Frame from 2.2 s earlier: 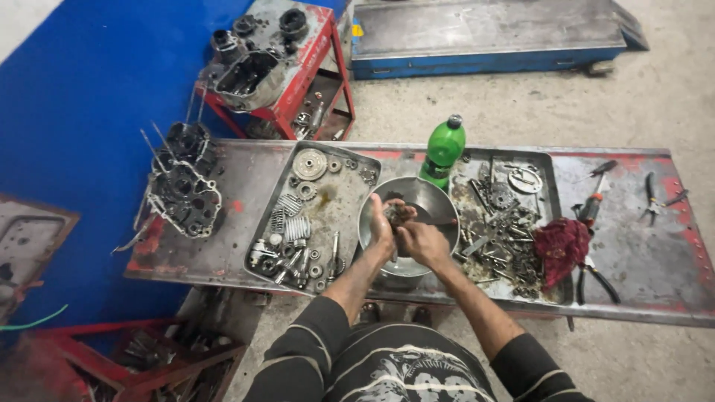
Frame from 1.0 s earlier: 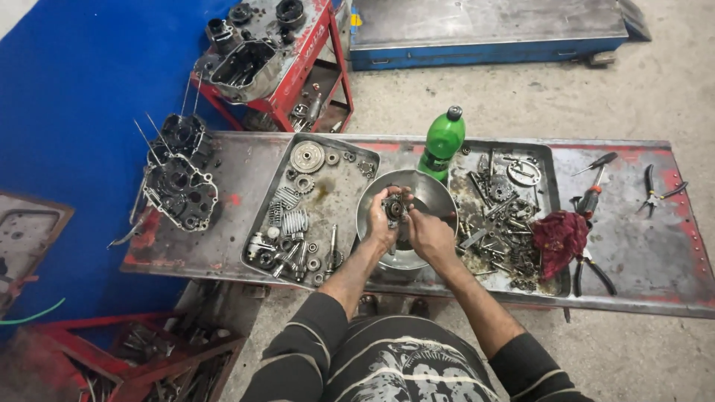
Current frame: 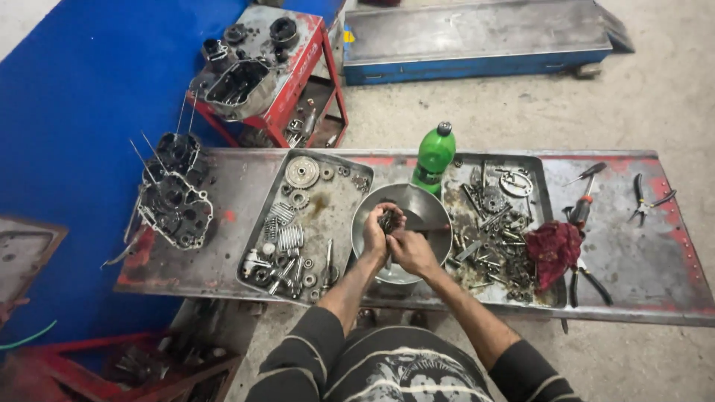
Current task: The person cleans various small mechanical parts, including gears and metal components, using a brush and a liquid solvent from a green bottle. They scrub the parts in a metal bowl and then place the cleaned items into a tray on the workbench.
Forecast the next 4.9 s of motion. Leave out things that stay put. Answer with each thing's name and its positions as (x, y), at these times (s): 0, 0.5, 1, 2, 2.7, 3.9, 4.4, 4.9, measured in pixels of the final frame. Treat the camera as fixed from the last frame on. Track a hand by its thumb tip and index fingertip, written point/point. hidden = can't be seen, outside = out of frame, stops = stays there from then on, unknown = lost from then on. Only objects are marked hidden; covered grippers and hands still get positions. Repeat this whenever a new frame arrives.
small metal engine cover with round centre bore: (388, 221) (391, 221) (389, 217) (389, 216) (383, 215) (382, 222) (383, 224) (375, 239)
brush with reddish-brown handle: (431, 231) (431, 231) (431, 231) (431, 231) (431, 231) (431, 231) (431, 231) (413, 226)
left hand: (382, 209)/(393, 208) (386, 209)/(395, 208) (380, 203)/(392, 204) (382, 205)/(393, 205) (366, 197)/(381, 192) (374, 206)/(390, 214) (374, 209)/(388, 208) (359, 220)/(375, 222)
right hand: (388, 236)/(390, 244) (400, 231)/(402, 239) (390, 229)/(390, 238) (393, 228)/(396, 236) (398, 219)/(396, 226) (383, 232)/(384, 243) (392, 236)/(395, 244) (432, 236)/(430, 228)

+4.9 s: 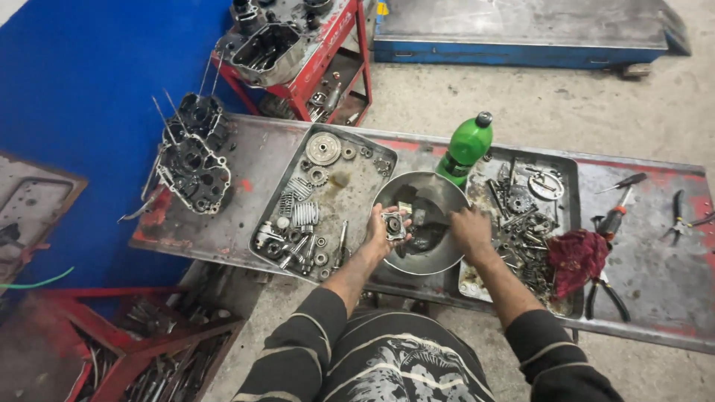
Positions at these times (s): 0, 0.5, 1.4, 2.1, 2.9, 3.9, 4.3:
small metal engine cover with round centre bore: (393, 226) (402, 219) (404, 217) (408, 206) (400, 202) (409, 213) (406, 213)
brush with reddish-brown handle: (436, 218) (423, 212) (435, 208) (433, 206) (441, 216) (443, 203) (437, 219)
left hand: (379, 204)/(395, 208) (397, 203)/(407, 206) (399, 195)/(404, 203) (409, 179)/(411, 192) (386, 185)/(405, 184) (407, 197)/(420, 196) (407, 196)/(407, 200)
right hand: (454, 230)/(453, 221) (417, 211)/(425, 208) (438, 215)/(441, 208) (416, 210)/(418, 197) (441, 229)/(439, 222) (427, 198)/(431, 202) (436, 228)/(437, 218)

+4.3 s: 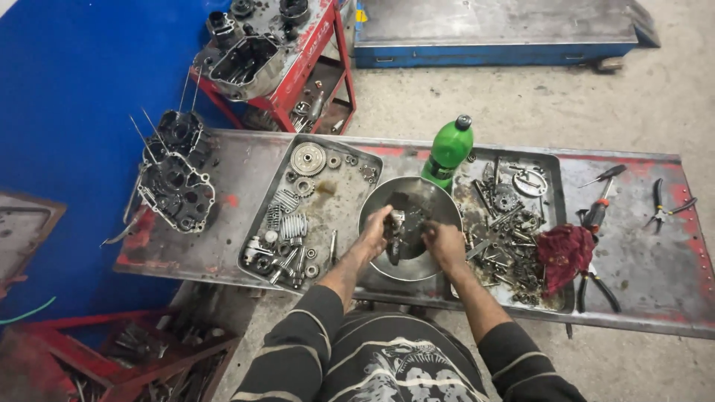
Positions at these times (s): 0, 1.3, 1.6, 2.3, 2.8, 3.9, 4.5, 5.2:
brush with reddish-brown handle: (426, 227) (430, 223) (418, 229) (441, 223) stops
left hand: (394, 205)/(395, 209) (396, 203)/(405, 202) (397, 209)/(403, 209) (375, 210)/(380, 206) (375, 213)/(381, 210) (405, 201)/(418, 205) (399, 205)/(412, 217) (398, 209)/(413, 207)
right hand: (425, 236)/(426, 226) (412, 221)/(417, 215) (409, 233)/(407, 222) (405, 244)/(422, 222) (407, 242)/(409, 230) (416, 227)/(416, 220) (415, 234)/(406, 225) (398, 229)/(400, 243)

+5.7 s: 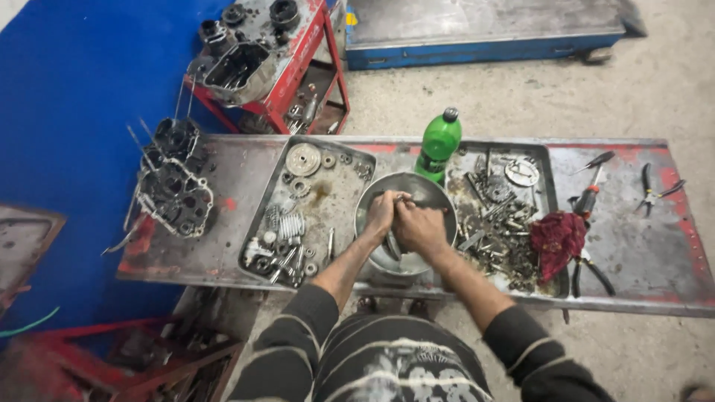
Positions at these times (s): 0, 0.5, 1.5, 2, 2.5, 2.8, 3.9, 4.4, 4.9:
left hand: (398, 193)/(414, 196) (392, 191)/(412, 187) (390, 189)/(410, 184) (388, 188)/(405, 185) (399, 195)/(416, 194) (396, 197)/(408, 205) (413, 197)/(428, 202) (383, 189)/(406, 184) (392, 186)/(413, 184)
right hand: (398, 222)/(399, 207) (391, 208)/(397, 214) (395, 207)/(396, 212) (390, 208)/(392, 222) (396, 213)/(397, 218) (399, 222)/(399, 208) (403, 214)/(404, 223) (406, 211)/(407, 214) (400, 213)/(407, 214)

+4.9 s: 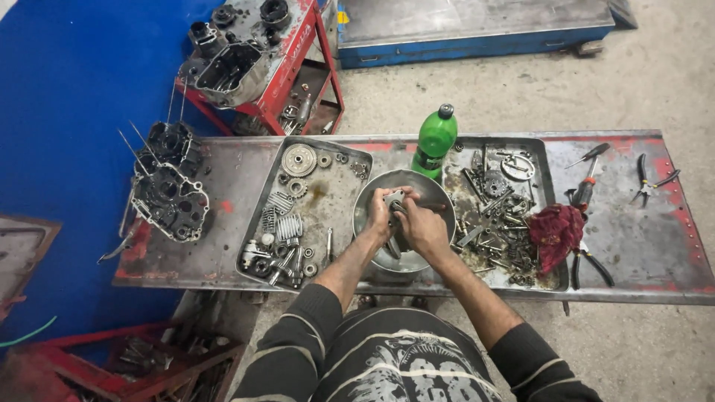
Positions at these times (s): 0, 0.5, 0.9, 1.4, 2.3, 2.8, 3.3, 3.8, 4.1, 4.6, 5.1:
small metal engine cover with round centre bore: (395, 203) (396, 204) (400, 196) (399, 189) (403, 192) (399, 190) (398, 185) (399, 193) stops
right hand: (398, 213)/(405, 214) (401, 215)/(407, 220) (401, 212)/(405, 218) (397, 208)/(402, 212) (408, 200)/(411, 205) (398, 206)/(400, 208) (400, 202)/(404, 207) (403, 200)/(404, 205) (408, 203)/(406, 207) (402, 208)/(404, 214) (405, 210)/(409, 220)

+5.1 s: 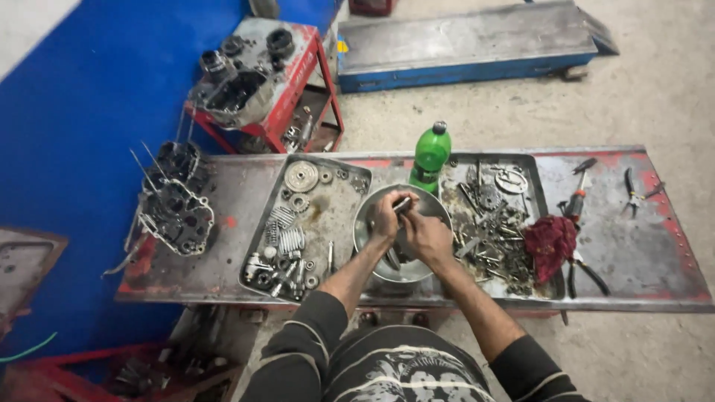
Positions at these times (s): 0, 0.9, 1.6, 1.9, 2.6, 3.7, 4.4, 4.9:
small metal engine cover with round centre bore: (401, 205) (400, 209) (400, 204) (396, 206) (396, 213) (401, 200) (405, 206) (387, 224)
brush with reddish-brown handle: hidden (432, 216) (432, 216) (432, 216) (432, 216) (432, 216) (432, 216) (418, 215)
left hand: (397, 192)/(415, 193) (397, 197)/(412, 200) (399, 192)/(413, 199) (391, 194)/(408, 200) (397, 199)/(415, 207) (402, 183)/(421, 188) (406, 189)/(424, 197) (378, 205)/(396, 214)
right hand: (404, 218)/(408, 227) (399, 221)/(401, 231) (400, 216)/(398, 229) (394, 215)/(392, 230) (395, 224)/(400, 230) (398, 210)/(398, 224) (403, 222)/(403, 226) (415, 222)/(414, 219)

